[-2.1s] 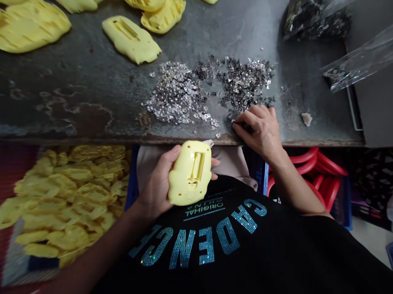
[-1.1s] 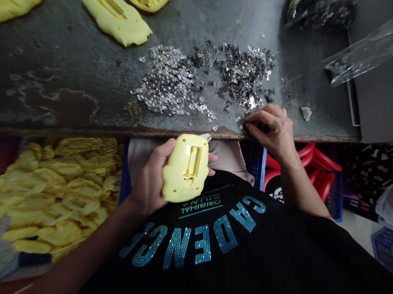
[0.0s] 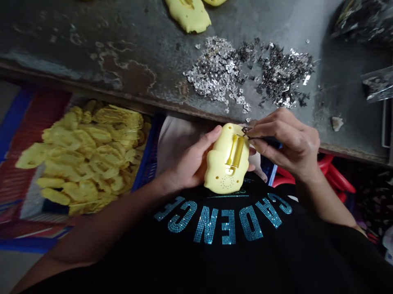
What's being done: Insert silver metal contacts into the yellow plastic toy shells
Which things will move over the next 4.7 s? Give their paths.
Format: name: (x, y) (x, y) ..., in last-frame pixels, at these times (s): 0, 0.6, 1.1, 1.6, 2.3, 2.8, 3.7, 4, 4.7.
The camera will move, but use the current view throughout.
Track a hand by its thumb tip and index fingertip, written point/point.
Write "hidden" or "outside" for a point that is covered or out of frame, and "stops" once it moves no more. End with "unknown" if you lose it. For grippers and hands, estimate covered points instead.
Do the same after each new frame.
yellow plastic toy shell: (227, 158) (226, 163) (227, 163) (226, 162) (226, 159) (239, 155) (223, 168) (223, 161) (223, 144)
small silver metal contact: (245, 130) (239, 139) (241, 141) (237, 140) hidden hidden hidden hidden hidden
small silver metal contact: hidden hidden hidden hidden hidden hidden hidden (249, 120) (238, 131)
left hand: (224, 122)/(248, 133) (226, 127)/(252, 143) (227, 128)/(255, 140) (226, 127)/(250, 137) (229, 130)/(239, 124) (237, 179)/(240, 138) unknown
right hand: (249, 143)/(244, 138) (247, 151)/(239, 145) (251, 152)/(239, 142) (248, 145)/(235, 145) (244, 146)/(238, 131) (248, 148)/(245, 138) (224, 157)/(225, 150) (244, 130)/(243, 130) (243, 130)/(247, 137)

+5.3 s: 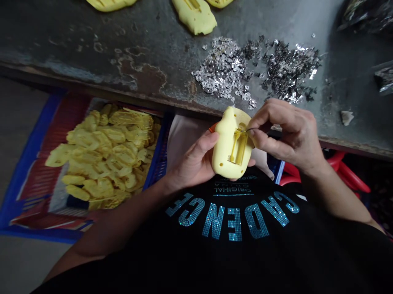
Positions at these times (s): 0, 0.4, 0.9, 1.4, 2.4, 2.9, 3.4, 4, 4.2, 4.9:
yellow plastic toy shell: (233, 144) (234, 144) (236, 143) (234, 144) (242, 151) (233, 130) (201, 113) (217, 123) (222, 127) (230, 142)
small silver metal contact: hidden hidden hidden hidden hidden hidden (251, 77) (262, 119) (262, 119) (242, 132)
left hand: (223, 128)/(240, 124) (228, 131)/(244, 124) (225, 134)/(240, 119) (223, 130)/(245, 126) (232, 160)/(239, 141) (228, 153)/(233, 137) (184, 99)/(211, 99) (207, 105)/(228, 109) (209, 109)/(234, 112) (223, 119)/(244, 129)
right hand: (250, 132)/(255, 141) (247, 130)/(250, 137) (242, 131)/(246, 135) (250, 137)/(241, 134) (246, 144)/(248, 123) (241, 138)/(246, 113) (255, 79)/(252, 82) (270, 115)/(269, 118) (269, 115)/(267, 116) (246, 137)/(248, 136)

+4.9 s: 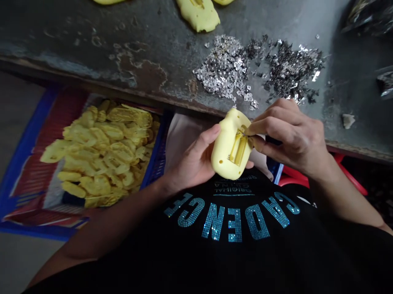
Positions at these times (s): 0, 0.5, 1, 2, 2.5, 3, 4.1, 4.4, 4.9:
yellow plastic toy shell: (232, 145) (234, 145) (249, 144) (227, 136) (117, 129) stops
yellow plastic toy shell: (198, 11) (198, 11) (198, 11) (198, 11) (197, 12) outside (249, 136) (246, 158) (228, 138)
left hand: (224, 120)/(245, 131) (225, 127)/(244, 133) (252, 171)/(245, 120) (220, 162)/(216, 138) unknown
right hand: (247, 138)/(249, 137) (249, 148)/(243, 144) (248, 148)/(253, 117) (240, 133)/(242, 102) (200, 36)/(207, 13) (214, 13)/(209, 12) (244, 156)/(236, 145) (255, 157)/(254, 151) (275, 117)/(271, 118)

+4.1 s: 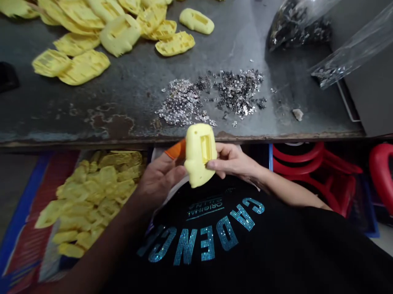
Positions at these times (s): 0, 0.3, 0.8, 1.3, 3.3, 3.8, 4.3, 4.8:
yellow plastic toy shell: (201, 154) (204, 173) (185, 160) (181, 170) (149, 150) (165, 152) (177, 167) (185, 167)
small silver metal contact: hidden hidden (230, 127) (203, 144) hidden hidden hidden hidden
small silver metal contact: hidden hidden hidden hidden (212, 126) (215, 123) (192, 151) (195, 152)
left hand: (184, 165)/(194, 145) (193, 185)/(204, 142) (174, 138)/(209, 145) (179, 145)/(214, 148) (157, 164)/(172, 133) (157, 153)/(177, 138) (172, 159)/(200, 140) (179, 160)/(200, 137)
right hand: (201, 172)/(202, 163) (221, 169)/(222, 164) (233, 129)/(231, 131) (212, 148)/(203, 148) (214, 135)/(213, 136) (221, 123)/(222, 126) (192, 152)/(196, 153) (191, 156)/(202, 156)

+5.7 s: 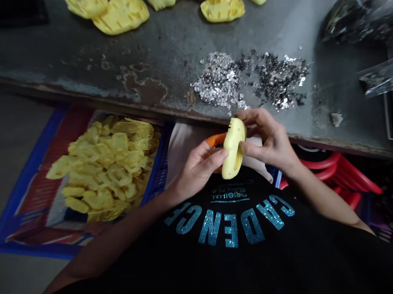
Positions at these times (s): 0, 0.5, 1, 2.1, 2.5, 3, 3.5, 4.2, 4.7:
yellow plastic toy shell: (233, 148) (242, 149) (235, 136) (210, 128) (211, 128) (211, 126) (209, 126) (208, 127) (218, 128)
small silver metal contact: hidden hidden hidden hidden hidden hidden hidden (258, 94) (241, 114)
left hand: (225, 151)/(232, 138) (236, 150)/(238, 144) (226, 137)/(226, 123) (201, 124)/(210, 121) (201, 121)/(211, 120) (200, 122)/(209, 119) (198, 121)/(209, 117) (197, 119)/(210, 117) (202, 113)/(227, 119)
right hand: (234, 148)/(234, 123) (246, 147)/(252, 123) (257, 116)/(255, 103) (259, 105)/(252, 107) (259, 96)/(259, 95) (257, 105)/(256, 107) (256, 106)/(256, 111) (259, 99)/(258, 101) (244, 115)/(241, 116)

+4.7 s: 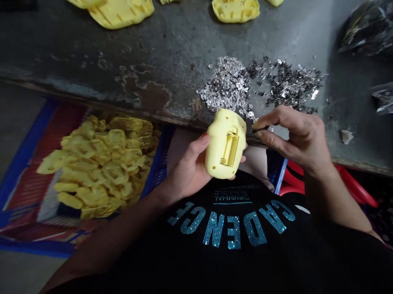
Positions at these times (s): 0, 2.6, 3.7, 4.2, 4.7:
yellow plastic toy shell: (226, 144) (178, 164) (250, 171) (195, 151) hidden
left hand: (211, 130)/(236, 132) (183, 200)/(169, 148) (253, 207)/(251, 174) (198, 174)/(182, 153) unknown
right hand: (255, 132)/(252, 132) (188, 171)/(162, 137) (231, 171)/(242, 134) (202, 172)/(177, 145) (236, 126)/(224, 122)

